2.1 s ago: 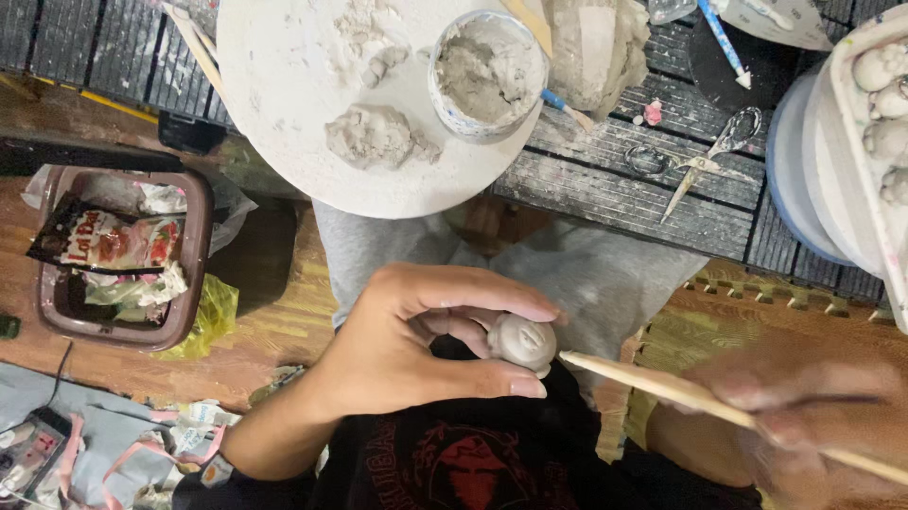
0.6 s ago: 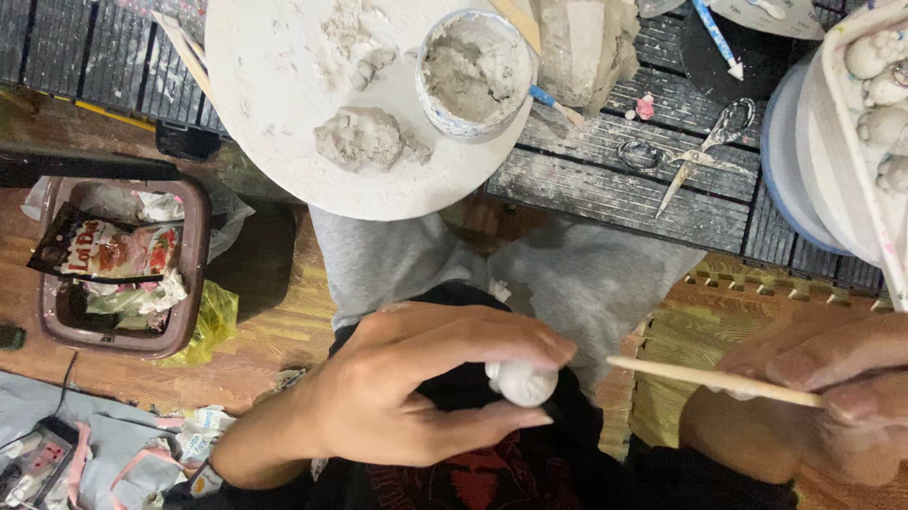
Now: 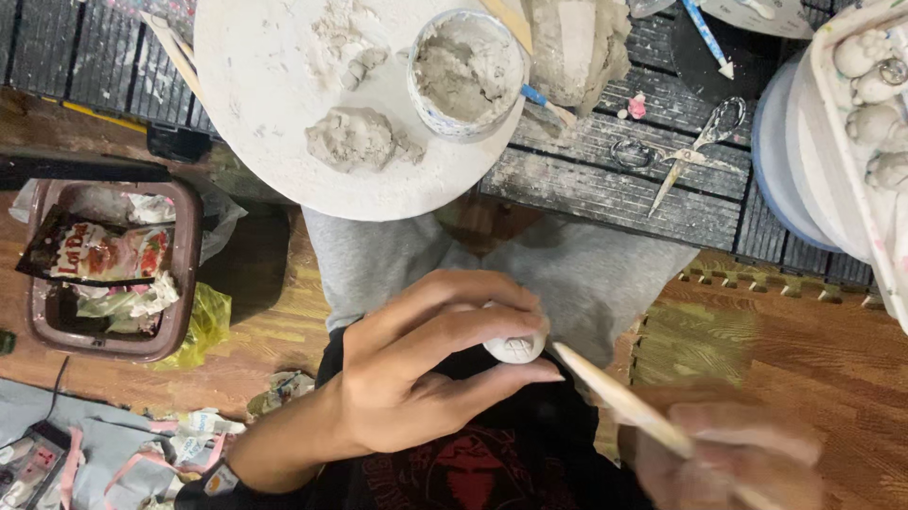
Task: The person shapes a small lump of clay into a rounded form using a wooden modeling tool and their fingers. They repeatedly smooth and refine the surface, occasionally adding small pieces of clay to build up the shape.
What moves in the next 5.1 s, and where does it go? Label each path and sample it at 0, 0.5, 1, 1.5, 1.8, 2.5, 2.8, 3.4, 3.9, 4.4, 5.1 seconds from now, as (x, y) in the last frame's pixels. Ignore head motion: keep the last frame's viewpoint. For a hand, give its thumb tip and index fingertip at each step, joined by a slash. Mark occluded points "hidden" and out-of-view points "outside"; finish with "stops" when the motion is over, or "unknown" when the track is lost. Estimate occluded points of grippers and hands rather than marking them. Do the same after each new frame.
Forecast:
small rounded clay figure: (515, 337) (519, 327) (511, 306) (508, 284) (511, 277) (502, 285) (511, 305) (514, 308) (516, 301) (514, 297) (514, 291)
wooden knife-shaped modeling tool: (667, 432) (614, 425) (600, 405) (600, 387) (720, 385) (659, 346) (709, 337) (703, 345) (719, 362) (701, 360) (737, 365)
left hand: (553, 373)/(538, 317) (547, 367)/(522, 291) (535, 342)/(513, 270) (526, 318)/(513, 250) (516, 313)/(514, 252) (523, 319)/(496, 271) (526, 347)/(506, 306) (521, 343)/(503, 291) (527, 336)/(522, 273) (527, 327)/(518, 259) (521, 321)/(510, 281)
right hand: (688, 450)/(695, 436) (626, 445)/(643, 434) (607, 422)/(616, 410) (603, 384)/(607, 372) (708, 405)/(728, 387) (678, 382)/(671, 349) (748, 351)/(711, 321) (724, 360)/(691, 326) (722, 384)/(686, 341) (697, 363)/(671, 332) (755, 402)/(738, 356)

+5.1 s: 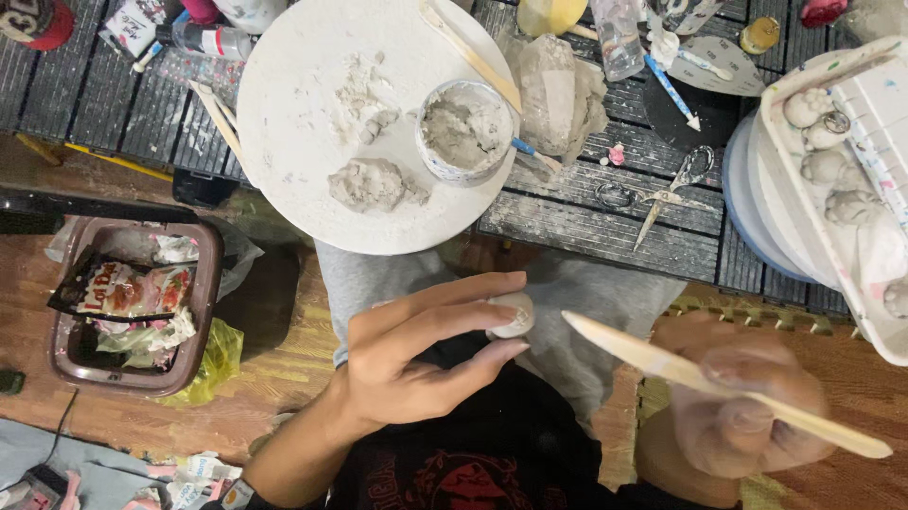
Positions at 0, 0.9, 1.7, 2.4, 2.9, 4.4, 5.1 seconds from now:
small rounded clay figure: (511, 315) (507, 326) (496, 273) (475, 217) (474, 217) (486, 224) (519, 310)
wooden knife-shaped modeling tool: (724, 385) (640, 419) (606, 360) (595, 262) (605, 240) (638, 245) (624, 259)
left hand: (518, 344)/(507, 305) (519, 359)/(499, 294) (498, 302)/(489, 260) (489, 247)/(468, 191) (484, 253)/(472, 196) (469, 225)/(480, 205) (502, 343)/(507, 289)
right hand: (743, 421)/(723, 377) (645, 408)/(631, 412) (640, 367)/(615, 343) (604, 263)/(598, 245) (612, 240)/(600, 224) (649, 250)/(633, 244) (514, 350)/(568, 295)

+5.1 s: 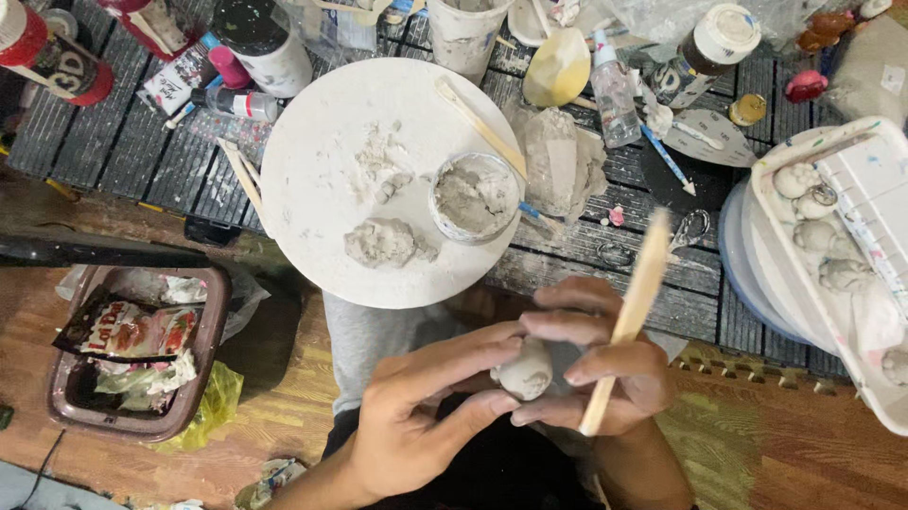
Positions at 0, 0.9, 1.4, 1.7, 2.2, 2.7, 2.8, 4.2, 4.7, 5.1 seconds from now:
small rounded clay figure: (524, 370) (521, 390) (520, 371) (513, 369) (532, 373) (525, 359) (515, 342) (519, 367) stops
wooden knife-shaped modeling tool: (627, 323) (604, 335) (608, 329) (602, 333) (615, 329) (576, 308) (585, 295) (604, 321) (598, 325) (594, 310)
left hand: (507, 403)/(512, 349) (511, 448)/(500, 421) (469, 357)/(477, 342) (518, 378)/(516, 303) (424, 295)/(454, 337) (499, 354)/(536, 348) (499, 360)/(519, 314) (502, 400)/(516, 323) (501, 384)/(515, 326) (488, 365)/(514, 326)
right hand: (518, 411)/(572, 357) (530, 430)/(589, 387) (518, 411)/(585, 380) (514, 406)/(573, 384) (541, 414)/(598, 379) (547, 382)/(589, 355) (551, 382)/(594, 353) (533, 413)/(593, 374) (525, 407)/(586, 375) (547, 403)/(592, 362)

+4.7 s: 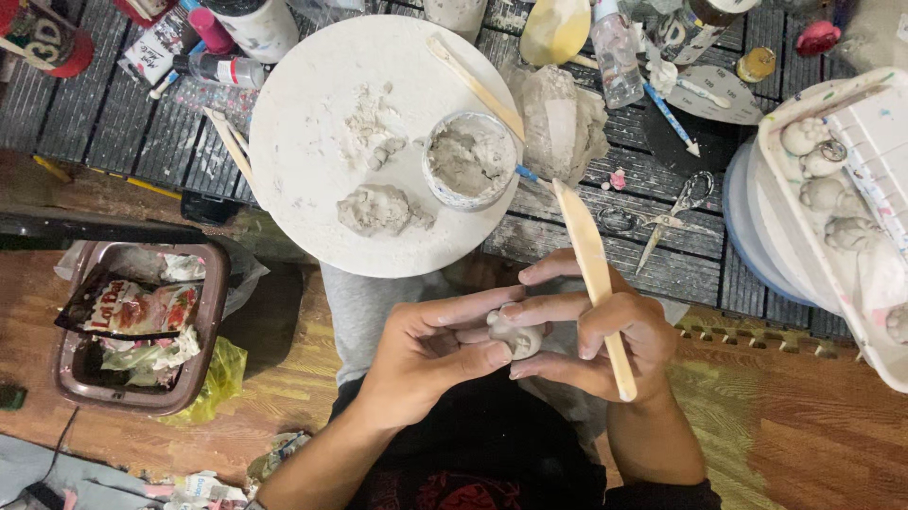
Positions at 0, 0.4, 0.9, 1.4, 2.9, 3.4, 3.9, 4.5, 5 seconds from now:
small rounded clay figure: (516, 333) (523, 336) (520, 342) (518, 329) (521, 334) (512, 331) (512, 333) (480, 295) (338, 214)
wooden knife-shaped modeling tool: (597, 289) (594, 274) (591, 282) (584, 273) (594, 279) (585, 282) (582, 282) (578, 274) (532, 293)
left hand: (500, 350)/(515, 293) (487, 331)/(513, 293) (479, 331)/(515, 311) (482, 321)/(508, 293) (487, 346)/(483, 292) (483, 345)/(486, 286) (486, 351)/(487, 294) (487, 328)/(471, 258) (359, 239)/(331, 183)
right hand: (525, 372)/(585, 338) (546, 367)/(591, 326) (542, 375)/(592, 334) (548, 356)/(584, 322) (521, 371)/(587, 331) (516, 366)/(580, 331) (519, 364)/(580, 333) (483, 325)/(546, 310) (557, 311)/(514, 290)

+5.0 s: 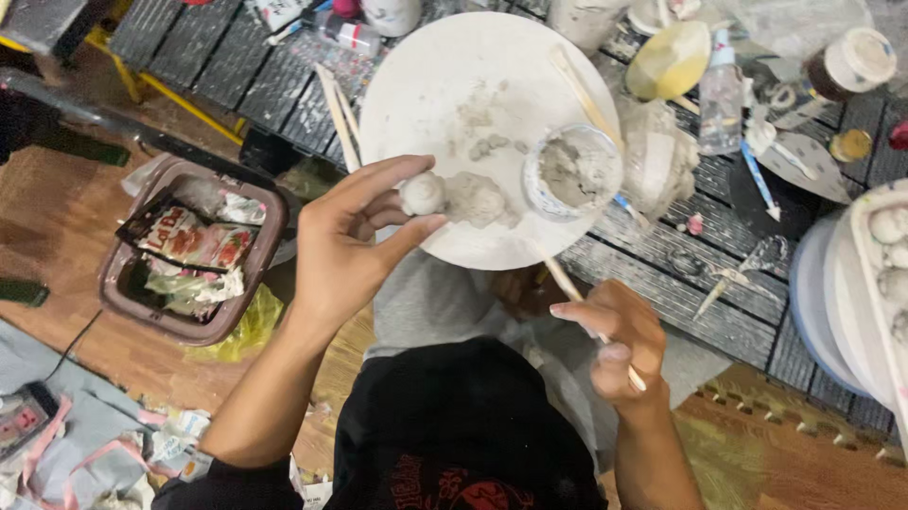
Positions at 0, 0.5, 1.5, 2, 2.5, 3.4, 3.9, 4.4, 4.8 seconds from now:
small rounded clay figure: (421, 194) (400, 217) (392, 193) (395, 208) (404, 229) (396, 186) (399, 192) (420, 188) (438, 207)
wooden knife-shaped modeling tool: (585, 315) (581, 287) (543, 240) (543, 241) (538, 219) (569, 176) stops
rough lump of gray clay: (475, 200) (475, 200) (475, 200) (475, 200) (475, 200) (475, 200) (475, 200) (497, 202) (488, 201)
left hand: (434, 223)/(424, 162) (434, 243)/(427, 190) (408, 218)/(401, 172) (416, 236)/(410, 187) (431, 260)/(423, 204) (420, 214)/(413, 164) (428, 222)/(422, 170) (446, 215)/(439, 171) (452, 225)/(441, 172)
right hand: (612, 338)/(565, 307) (569, 289)/(582, 280) (524, 279)/(546, 256) (526, 309)/(558, 273) (533, 279)/(562, 253) (488, 247)/(500, 199) (498, 239)/(519, 200) (479, 246)/(482, 196) (491, 238)/(487, 202)

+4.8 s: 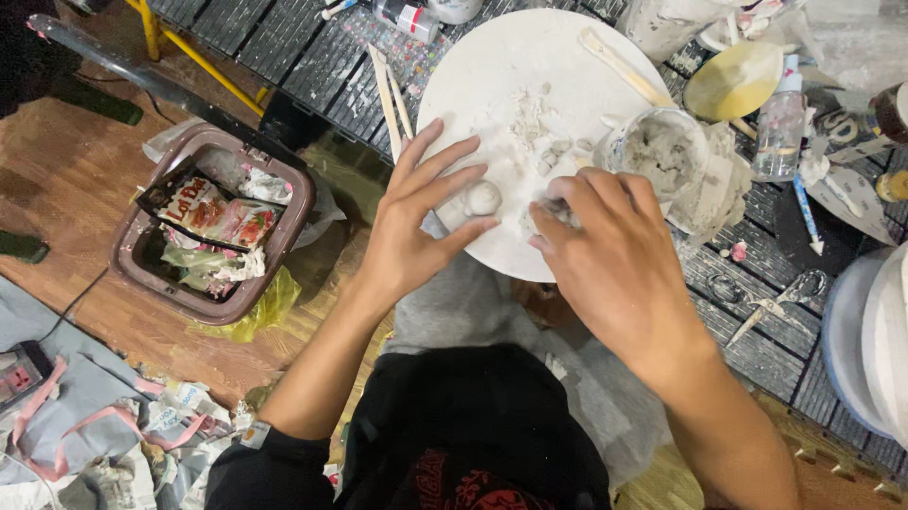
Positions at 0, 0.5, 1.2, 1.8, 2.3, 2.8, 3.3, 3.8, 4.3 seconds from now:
rough lump of gray clay: (550, 214) (570, 202) (580, 203) (590, 203) (599, 204) (598, 220) (592, 217) (592, 217) (562, 221)
tiny pinch of clay: hidden hidden hidden hidden hidden hidden (582, 260) (563, 266) (515, 202)
left hand: (490, 227)/(486, 171) (505, 287)/(478, 158) (515, 286)/(475, 153) (508, 286)/(467, 151) (502, 284)/(460, 156) (541, 278)/(564, 221) (574, 281)/(597, 249) (563, 285)/(566, 269) (505, 211)/(522, 181)
right hand: (534, 247)/(534, 209) (554, 252)/(557, 208) (565, 249)/(570, 203) (568, 258)/(565, 219) (573, 255)/(564, 215) (580, 233)/(576, 206) (579, 272)/(565, 254) (570, 277)/(552, 265) (544, 229)/(551, 214)

